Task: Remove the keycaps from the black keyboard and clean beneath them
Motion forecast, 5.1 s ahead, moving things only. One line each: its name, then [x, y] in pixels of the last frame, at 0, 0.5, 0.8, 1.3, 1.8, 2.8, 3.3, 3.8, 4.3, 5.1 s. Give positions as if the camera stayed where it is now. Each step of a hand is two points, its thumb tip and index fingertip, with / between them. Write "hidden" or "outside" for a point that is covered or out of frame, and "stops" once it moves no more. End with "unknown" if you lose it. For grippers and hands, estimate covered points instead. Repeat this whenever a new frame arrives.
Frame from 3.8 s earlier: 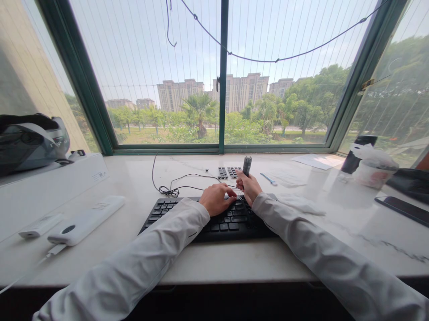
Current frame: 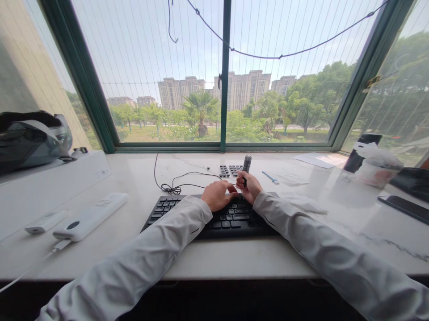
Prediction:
left hand: [238, 195]/[235, 195] [236, 195]/[237, 194] [235, 194]/[236, 195] [235, 194]/[235, 194] [235, 195]/[235, 195] [232, 193]/[233, 194] [232, 192]/[231, 193] [232, 192]/[231, 192] [238, 196]/[237, 195] [228, 187]/[224, 191]
right hand: [235, 171]/[241, 175] [234, 173]/[242, 179] [235, 175]/[242, 179] [238, 179]/[244, 183] [244, 179]/[251, 181] [239, 182]/[245, 183] [234, 174]/[243, 177] [233, 175]/[241, 178] [236, 173]/[244, 178] [235, 177]/[242, 178]

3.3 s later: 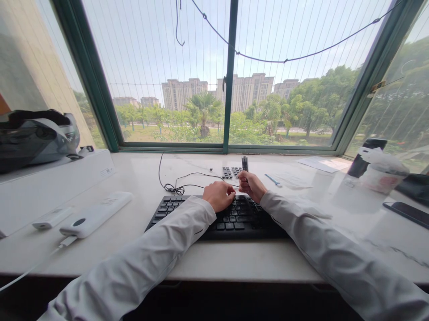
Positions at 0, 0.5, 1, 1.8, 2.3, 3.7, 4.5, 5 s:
black keycap puller with brush: [245, 169] [246, 171] [248, 169] [243, 169] [241, 168] [238, 172] [254, 170] [250, 170]
left hand: [235, 193]/[234, 195] [235, 194]/[235, 193] [242, 198]/[240, 197] [232, 188]/[227, 193] [231, 188]/[227, 192] [231, 189]/[227, 194] [241, 197]/[238, 197] [245, 200]/[243, 197]
right hand: [238, 176]/[247, 179] [237, 177]/[245, 180] [240, 175]/[248, 180] [239, 178]/[246, 180] [236, 177]/[242, 179] [228, 175]/[236, 186] [242, 169]/[249, 177] [240, 169]/[245, 176]

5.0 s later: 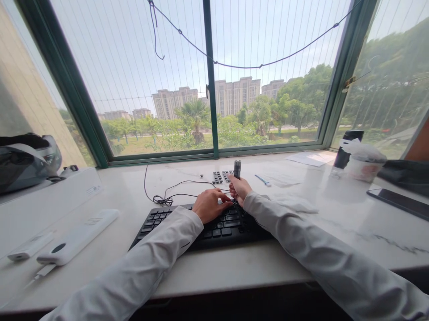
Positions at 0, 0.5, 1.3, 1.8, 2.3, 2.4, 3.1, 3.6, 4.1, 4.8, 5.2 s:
right hand: [226, 173]/[232, 180] [221, 177]/[226, 182] [224, 176]/[227, 182] [227, 176]/[230, 182] [223, 176]/[230, 185] [224, 176]/[230, 186] [223, 178]/[227, 188] [229, 170]/[236, 180] [229, 169]/[236, 179] unknown

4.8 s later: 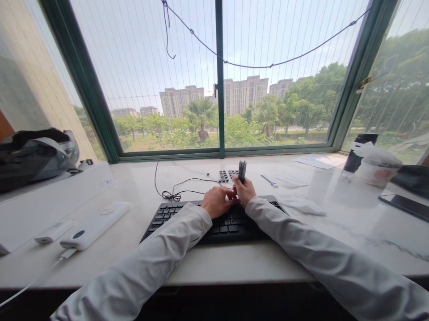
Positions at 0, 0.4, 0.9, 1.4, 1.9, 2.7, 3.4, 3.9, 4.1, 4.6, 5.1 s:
black keycap puller with brush: [243, 173] [241, 174] [240, 175] [242, 175] [255, 164] [240, 174] [239, 175] [251, 175] [254, 176] stops
small black keycap: hidden hidden hidden hidden hidden [227, 181] [227, 181] [208, 175] [207, 175] [211, 168] [212, 171]
left hand: [237, 201]/[236, 200] [236, 200]/[236, 200] [236, 201]/[234, 201] [238, 197]/[235, 195] [242, 194]/[239, 197] [230, 181]/[229, 181] [231, 183]/[229, 181] [209, 177]/[207, 176] [209, 174]/[206, 174] [214, 170]/[211, 169] [214, 173]/[212, 171]

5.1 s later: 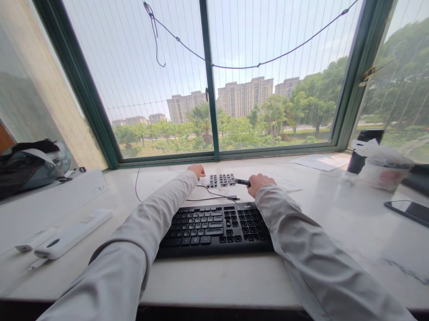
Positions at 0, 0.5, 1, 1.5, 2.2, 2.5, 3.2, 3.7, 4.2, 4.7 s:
black keycap puller with brush: [243, 182] [244, 183] [244, 183] [244, 183] [245, 182] [244, 178] [233, 166] [217, 178] [226, 180] [227, 180]
left hand: [205, 177]/[204, 176] [205, 178]/[205, 176] [205, 178]/[204, 176] [206, 179]/[205, 176] [205, 178]/[203, 174] [205, 175]/[203, 172] [210, 202]/[209, 203] [214, 204]/[214, 204] [212, 205]/[211, 206] [211, 207]/[212, 207]
right hand: [248, 187]/[252, 185] [248, 188]/[252, 185] [249, 188]/[252, 186] [249, 188]/[252, 186] [249, 187]/[252, 185] [245, 182]/[249, 181] [220, 164]/[228, 175] [206, 175]/[213, 186] [216, 173]/[219, 185] [217, 174]/[222, 186]

